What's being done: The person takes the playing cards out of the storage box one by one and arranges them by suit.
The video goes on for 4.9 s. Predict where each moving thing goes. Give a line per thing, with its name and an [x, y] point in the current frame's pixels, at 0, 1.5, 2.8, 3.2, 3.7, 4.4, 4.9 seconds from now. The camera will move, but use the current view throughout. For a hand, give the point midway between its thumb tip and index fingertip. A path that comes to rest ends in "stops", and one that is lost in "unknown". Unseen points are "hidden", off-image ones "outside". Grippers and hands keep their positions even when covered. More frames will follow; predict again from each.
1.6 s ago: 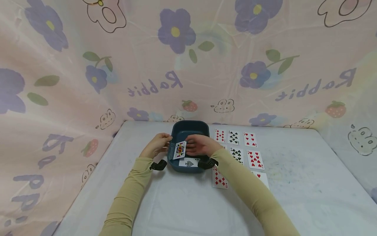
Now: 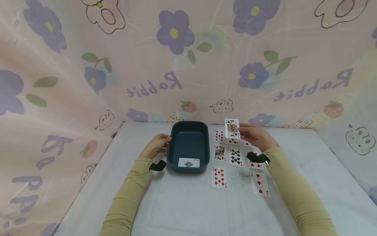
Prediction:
king of spades playing card: [232, 128] [268, 140] stops
right hand: [241, 126] [277, 139] [219, 111] [191, 127] [184, 149] [184, 160] [185, 161]

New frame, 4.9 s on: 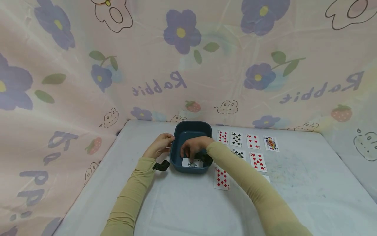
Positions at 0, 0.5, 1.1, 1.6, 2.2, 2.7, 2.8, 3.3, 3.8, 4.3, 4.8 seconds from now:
ace of spades playing card: [192, 164] [194, 164] [193, 166] [193, 166] [188, 157] [188, 154] [188, 154] [188, 154] [189, 155] [191, 152] [200, 139]
right hand: [188, 161] [191, 161] [191, 165] [189, 163] [184, 162] [185, 152] [185, 150] [186, 152] [188, 153] [189, 148] [205, 132]

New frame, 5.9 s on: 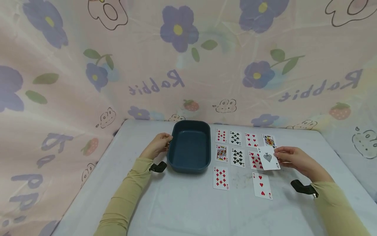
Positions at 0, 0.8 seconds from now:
ace of spades playing card: [268, 158] [276, 164]
right hand: [276, 155] [285, 162]

